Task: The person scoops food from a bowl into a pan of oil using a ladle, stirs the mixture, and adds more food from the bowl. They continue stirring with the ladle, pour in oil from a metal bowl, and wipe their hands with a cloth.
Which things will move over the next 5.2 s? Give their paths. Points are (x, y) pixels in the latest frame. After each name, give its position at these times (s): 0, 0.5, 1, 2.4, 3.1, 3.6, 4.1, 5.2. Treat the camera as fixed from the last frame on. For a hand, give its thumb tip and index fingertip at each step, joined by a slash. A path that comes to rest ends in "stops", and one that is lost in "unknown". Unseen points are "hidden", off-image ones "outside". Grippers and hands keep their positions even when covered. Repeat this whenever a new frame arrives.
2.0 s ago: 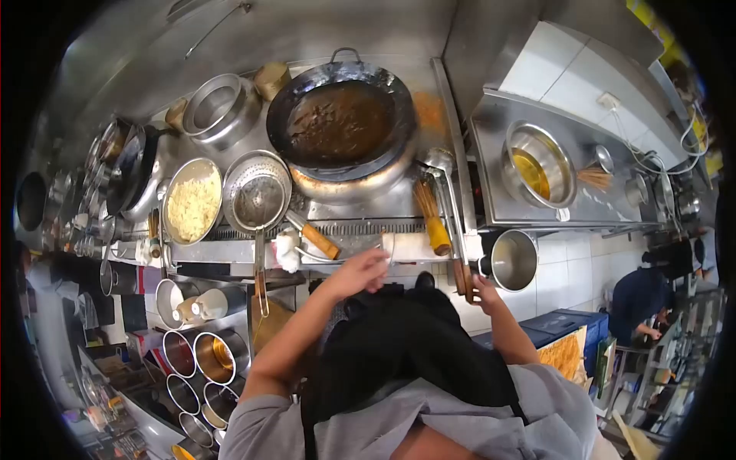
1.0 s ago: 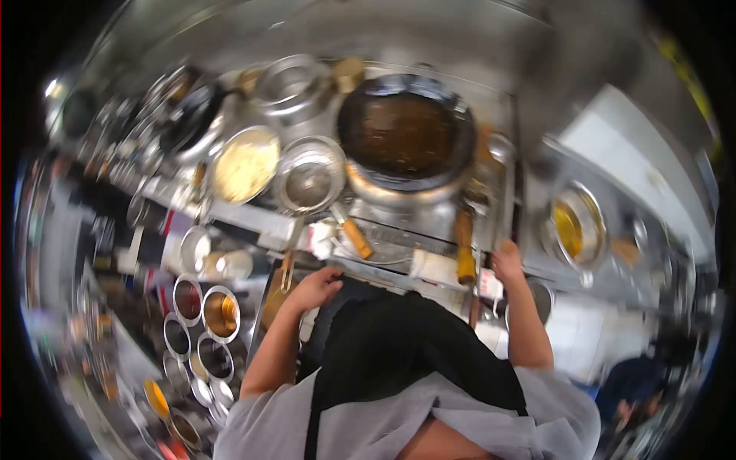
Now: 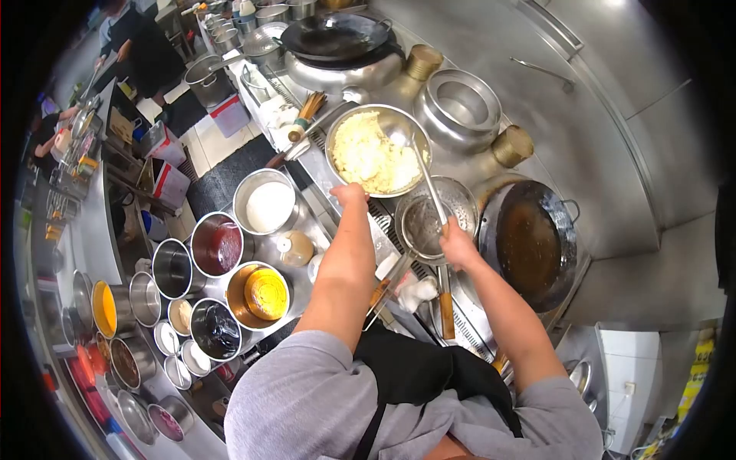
long steel ladle: (428, 184) (401, 204) (406, 209) (557, 322) (537, 332) (547, 326) (552, 334) (538, 328)
left hand: (353, 185)/(345, 185) (367, 177)/(360, 173) (384, 207)/(369, 203) (392, 386)/(398, 377) (338, 354)/(343, 342) (350, 371)/(355, 361) (335, 376)/(348, 366) (345, 365)/(357, 360)
right hand: (444, 238)/(449, 227) (427, 250)/(417, 244) (430, 259)/(421, 253) (559, 373)/(556, 369) (531, 383)/(529, 380) (547, 377)/(544, 375) (539, 387)/(540, 380) (520, 404)/(539, 378)

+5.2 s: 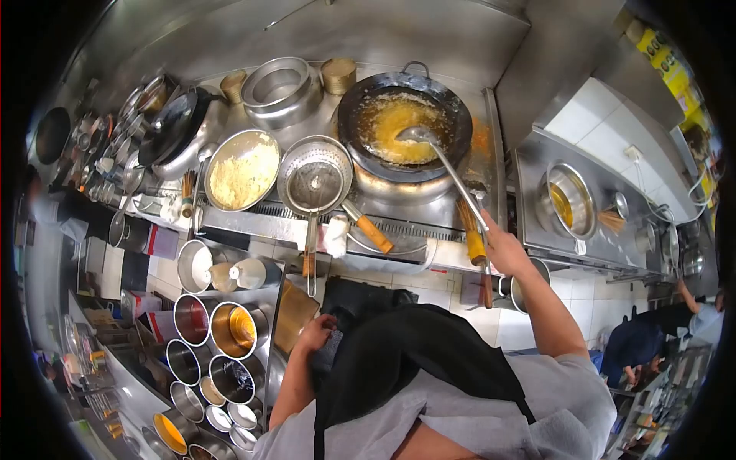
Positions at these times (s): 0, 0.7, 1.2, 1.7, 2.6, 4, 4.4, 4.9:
long steel ladle: (452, 172) (439, 152) (429, 149) (435, 160) (435, 160) (440, 142) (429, 179) (420, 154)
mesh skimmer with wire handle: (314, 190) (314, 190) (315, 185) (387, 97) (562, 78) (584, 65) stops
perforated steel skimmer with wooden handle: (315, 164) (315, 164) (315, 164) (315, 164) (315, 164) (315, 164) (309, 173) (303, 174)
left hand: (327, 333)/(335, 322) (313, 301)/(306, 291) (312, 258)/(305, 245) (343, 212)/(337, 188) (378, 272)/(372, 264) (318, 242)/(314, 236) (323, 255)/(323, 247) (315, 260)/(318, 251)
right hand: (493, 247)/(487, 209) (466, 211)/(462, 178) (460, 209)/(454, 179) (354, 183)/(329, 164) (633, 19)/(622, 17) (470, 211)/(468, 176) (464, 251)/(462, 214) (438, 217)/(439, 184)

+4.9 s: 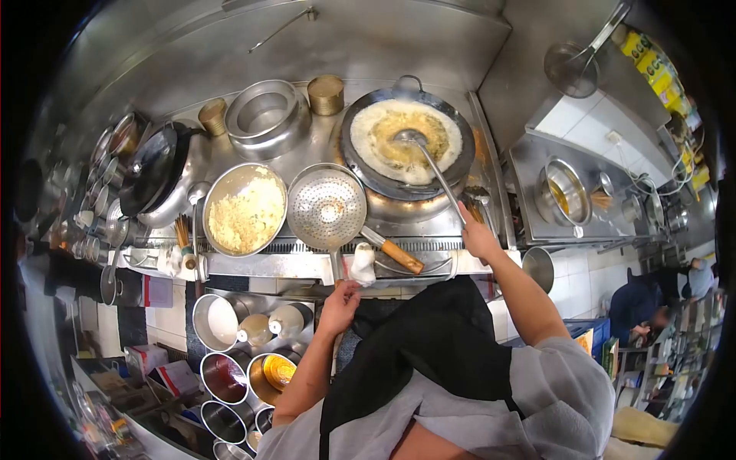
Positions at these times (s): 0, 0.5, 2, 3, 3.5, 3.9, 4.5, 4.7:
long steel ladle: (438, 174) (438, 153) (492, 148) (280, 195) (276, 232) (282, 238) (341, 185) (421, 166)
left hand: (357, 296)/(357, 286) (367, 294)/(365, 288) (351, 287)/(345, 284) (266, 244)/(254, 254) (256, 244)/(236, 256) (264, 242)/(249, 257) (342, 304)/(328, 285) (370, 341)/(364, 323)
right hand: (466, 232)/(463, 202) (464, 207)/(460, 178) (508, 212)/(506, 188) (319, 214)/(297, 192) (326, 247)/(303, 229) (319, 258)/(308, 244) (398, 219)/(379, 203) (477, 216)/(457, 189)

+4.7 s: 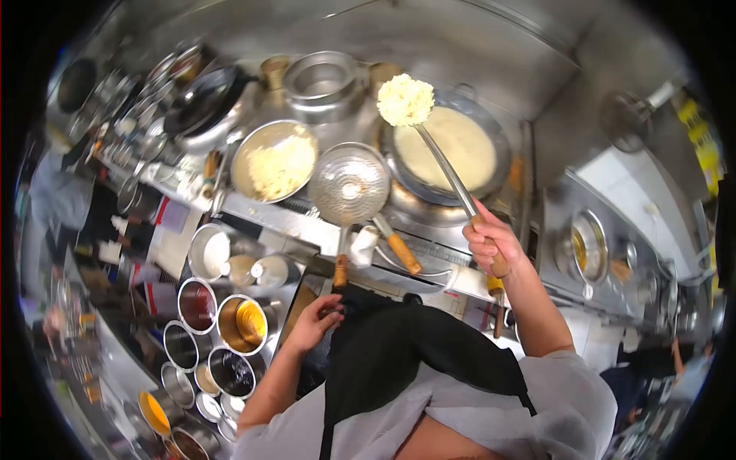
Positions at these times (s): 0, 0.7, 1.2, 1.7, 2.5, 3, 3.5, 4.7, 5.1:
long steel ladle: (443, 163) (486, 187) (492, 181) (506, 181) (495, 178) (503, 160) (502, 180) (525, 161) (444, 146)
mesh strainer with thick wooden handle: (383, 225) (383, 225) (383, 225) (383, 225) (386, 219) (383, 170) (361, 157) (352, 190) (352, 190)
left hand: (338, 316)/(340, 297) (313, 365)/(317, 360) (377, 299)/(377, 291) (365, 293)/(365, 286) (426, 242)/(394, 233) (410, 254)/(397, 230) (371, 279)/(371, 241) (336, 253)/(320, 240) (287, 197)/(290, 206)
right hand: (480, 226)/(469, 195) (476, 239)/(489, 215) (476, 227)/(490, 205) (496, 230)/(508, 206) (491, 232)/(498, 203) (514, 239)/(520, 206) (519, 253)/(519, 220) (524, 238)/(536, 209) (455, 226)/(462, 198)

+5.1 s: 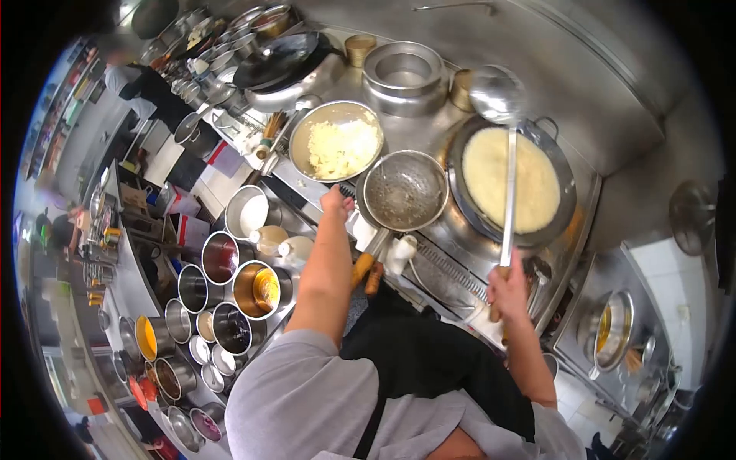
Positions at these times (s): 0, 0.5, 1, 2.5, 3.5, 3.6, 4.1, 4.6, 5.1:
long steel ladle: (509, 184) (375, 131) (365, 153) (557, 239) (566, 233) (553, 237) (572, 224) (594, 240) (578, 233)
large steel mixing bowl: (336, 141) (333, 128) (345, 103) (399, 134) (377, 135) (381, 133) (491, 110) (535, 128) (536, 118)
left hand: (338, 182)/(339, 191) (311, 149)/(308, 148) (318, 125)/(317, 127) (355, 155)/(355, 151) (326, 155)/(328, 151) (328, 150)/(331, 144) (459, 89)/(450, 93) (525, 113)/(516, 109) (524, 109)/(520, 101)
right hand: (492, 273)/(510, 245) (421, 207)/(424, 174) (395, 222)/(405, 188) (536, 305)/(534, 265) (541, 306)/(555, 271) (534, 304)/(546, 270) (524, 293)/(550, 265) (527, 294)/(559, 271) (522, 279)/(554, 258)

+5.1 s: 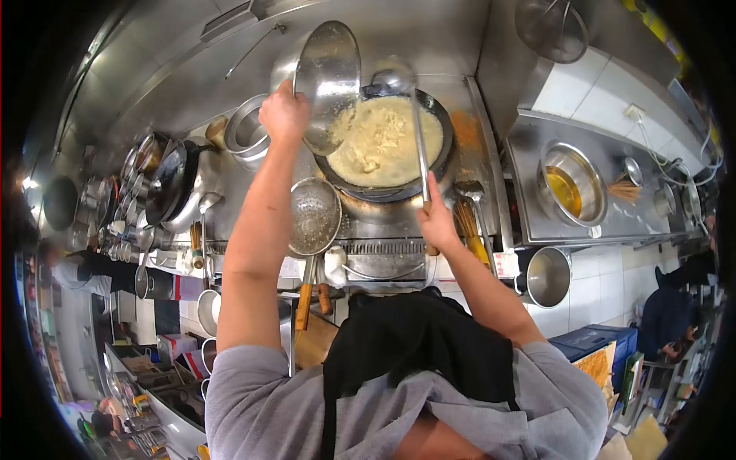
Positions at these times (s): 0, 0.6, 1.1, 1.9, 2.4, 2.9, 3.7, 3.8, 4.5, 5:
long steel ladle: (417, 138) (408, 139) (496, 176) (499, 214) stops
large steel mixing bowl: (328, 89) (314, 85) (243, 170) (236, 211) (234, 217) (183, 203) outside outside outside hidden
left hand: (301, 96)/(295, 93) (281, 91)/(275, 92) (232, 206)/(230, 202) (252, 245)/(258, 245) (244, 244)/(245, 248) (191, 235)/(193, 237) outside outside outside (333, 448)/(342, 441)
right hand: (422, 212)/(435, 174) (426, 216)/(430, 177) (496, 256)/(508, 220) (502, 268)/(507, 248) (511, 302)/(509, 292) (415, 273)/(410, 274) (361, 399)/(361, 397) (350, 418)/(349, 416) (350, 425)/(349, 427) (462, 299)/(463, 298)

